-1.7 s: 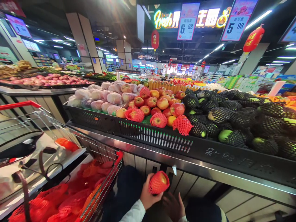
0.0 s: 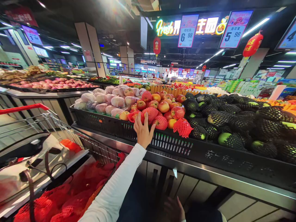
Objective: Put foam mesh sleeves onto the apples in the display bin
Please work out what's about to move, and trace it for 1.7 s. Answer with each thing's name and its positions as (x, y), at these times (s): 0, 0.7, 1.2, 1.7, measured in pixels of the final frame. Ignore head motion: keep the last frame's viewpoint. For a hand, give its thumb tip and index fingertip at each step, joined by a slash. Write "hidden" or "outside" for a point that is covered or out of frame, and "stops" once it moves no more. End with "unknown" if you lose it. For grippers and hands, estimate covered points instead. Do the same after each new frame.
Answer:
left hand: (155, 124)/(147, 113) (80, 132)/(100, 121) unknown

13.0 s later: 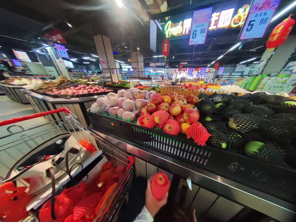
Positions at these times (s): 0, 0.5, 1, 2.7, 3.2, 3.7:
red-yellow apple: (160, 183) (133, 115) stops
red foam mesh sleeve: (160, 188) (133, 114) stops
red foam mesh sleeve: hidden hidden hidden hidden (132, 160) (173, 214)
left hand: (165, 191)/(155, 177) (138, 117)/(127, 115) (136, 113)/(125, 109) unknown

